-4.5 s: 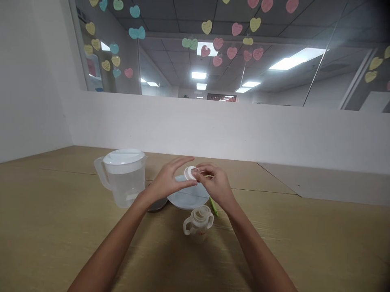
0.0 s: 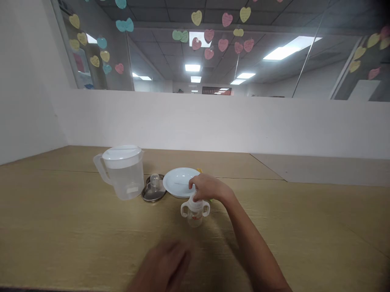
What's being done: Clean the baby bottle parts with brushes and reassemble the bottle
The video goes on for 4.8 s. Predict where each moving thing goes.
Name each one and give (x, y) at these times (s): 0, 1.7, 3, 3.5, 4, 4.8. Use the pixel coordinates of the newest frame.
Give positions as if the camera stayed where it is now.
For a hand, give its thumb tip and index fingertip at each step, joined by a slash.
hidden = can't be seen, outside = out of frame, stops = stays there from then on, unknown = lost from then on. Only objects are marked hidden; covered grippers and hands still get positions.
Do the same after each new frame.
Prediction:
clear bottle cap: (155, 183) (155, 183) (155, 183) (151, 187) (157, 174) (194, 186)
left hand: (182, 253)/(185, 235) (198, 212)/(186, 188) unknown
right hand: (196, 200)/(190, 189) (191, 206)/(195, 192) (164, 185)/(171, 177) (154, 185)/(153, 178) (158, 175)/(156, 168) (195, 192)/(190, 179)

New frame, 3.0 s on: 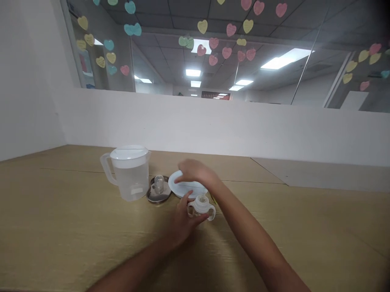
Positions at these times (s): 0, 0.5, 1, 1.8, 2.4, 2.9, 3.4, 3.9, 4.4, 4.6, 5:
white bottle collar ring: (202, 202) (202, 202) (202, 202) (202, 201) (200, 202) (203, 200) (201, 204) (193, 203) stops
baby bottle with white handles: hidden hidden hidden (202, 210) (198, 208) (199, 208) (201, 210) (193, 211) stops
clear bottle cap: (159, 184) (157, 188) (165, 174) (204, 186) (203, 196) (204, 197) (202, 198) (193, 194) stops
right hand: (175, 184)/(181, 177) (160, 185)/(159, 178) (165, 175)/(163, 168) (206, 192)/(200, 179) (199, 202)/(195, 189) (197, 201)/(196, 190) (198, 197)/(195, 191) (192, 208)/(189, 197) (192, 205)/(191, 196) stops

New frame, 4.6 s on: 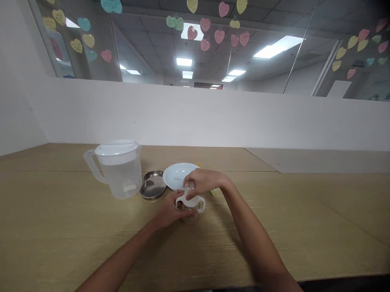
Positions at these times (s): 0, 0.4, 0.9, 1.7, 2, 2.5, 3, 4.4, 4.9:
white bottle collar ring: (190, 197) (191, 198) (191, 196) (191, 196) (190, 196) (189, 200) (191, 199) (200, 146) (198, 150)
clear silicone nipple: hidden hidden (191, 189) (191, 189) (191, 189) (191, 191) (190, 192) (206, 144) (205, 147)
clear bottle cap: (190, 187) (192, 187) (199, 168) (186, 181) (181, 179) (181, 179) (181, 179) hidden hidden
bottle straw with white disc: hidden hidden hidden hidden hidden hidden hidden (170, 171) (180, 175)
left hand: (195, 214)/(193, 199) (195, 214)/(194, 198) (194, 215)/(192, 197) (194, 216)/(192, 197) (194, 215)/(192, 196) (194, 217)/(193, 204) (195, 219)/(195, 203) (171, 175)/(173, 173) (184, 174)/(185, 174)
right hand: (187, 199)/(186, 191) (188, 198)/(187, 190) (195, 177)/(193, 166) (184, 183)/(187, 187) (181, 174)/(188, 181) (189, 205)/(185, 199) (190, 193)/(191, 194) (208, 140)/(206, 141) (206, 142)/(206, 143)

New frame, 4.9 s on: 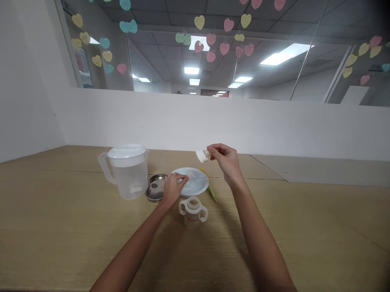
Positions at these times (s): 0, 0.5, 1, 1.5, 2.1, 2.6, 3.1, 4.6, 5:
white bottle collar ring: (201, 156) (201, 156) (199, 158) (182, 179) (172, 185) (176, 188) (170, 181) (190, 188) (191, 186)
clear silicone nipple: (207, 153) (208, 154) (205, 155) (185, 175) hidden hidden (195, 175) hidden hidden
bottle straw with white disc: (183, 178) (190, 178) (194, 183) hidden hidden hidden (192, 188) stops
left hand: (188, 178)/(189, 178) (192, 177)/(193, 178) (194, 187)/(195, 187) (185, 182)/(184, 172) (178, 187)/(176, 180) (183, 189)/(181, 177) (174, 186)/(173, 172) (192, 209)/(189, 185) (195, 213)/(193, 189)
right hand: (208, 148)/(208, 149) (209, 148)/(208, 149) (206, 150)/(206, 151) (184, 171)/(183, 171) (170, 176)/(183, 183) (179, 179)/(181, 183) (191, 170)/(199, 180) (192, 183)/(194, 183) (194, 182)/(196, 183)

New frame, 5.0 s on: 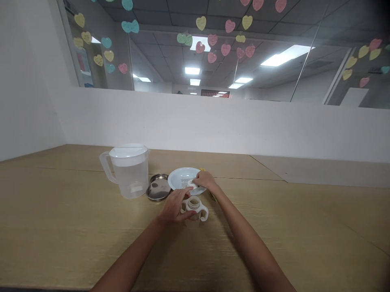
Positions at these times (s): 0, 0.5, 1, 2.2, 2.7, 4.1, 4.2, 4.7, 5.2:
white bottle collar ring: (192, 185) (184, 187) stops
clear pitcher with white lid: (130, 170) (130, 170) (130, 170) (128, 168) (139, 161) (160, 164) (160, 164) (172, 176) (172, 177)
left hand: (195, 212)/(193, 189) (197, 215)/(195, 193) (160, 185)/(146, 170) (146, 177)/(113, 172) (151, 175)/(120, 167) (161, 181)/(148, 166) (162, 182)/(142, 166) (164, 187)/(153, 173) (164, 188)/(154, 175)
right hand: (195, 182)/(197, 183) (185, 184)/(187, 185) (194, 172)/(192, 173) (209, 159)/(208, 164) (210, 159)/(209, 164) stops

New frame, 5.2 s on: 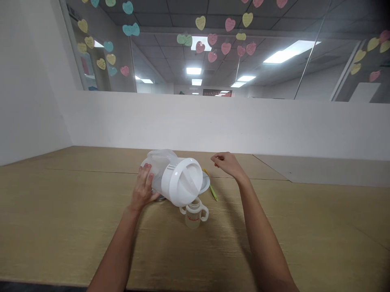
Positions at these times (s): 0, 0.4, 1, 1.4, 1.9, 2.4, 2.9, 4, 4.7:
clear pitcher with white lid: (172, 178) (172, 178) (125, 160) (131, 165) (131, 167) (131, 169) stops
yellow sponge brush with green handle: (211, 187) (211, 187) (211, 187) (211, 187) (211, 187) (211, 187) (211, 187) (224, 159) (182, 166)
left hand: (164, 188)/(154, 176) (164, 188)/(153, 176) (148, 173)/(108, 170) (148, 176)/(115, 171) (148, 177)/(116, 172) (148, 177)/(117, 173) (155, 173)/(137, 164) (197, 180)/(195, 181) (170, 170)/(173, 172)
right hand: (213, 159)/(212, 164) (213, 159)/(212, 164) (213, 159)/(212, 165) (212, 160)/(211, 165) (210, 162)/(209, 166) (208, 165)/(206, 169) (217, 193)/(223, 193) (228, 176)/(229, 177) (199, 178)/(200, 185)

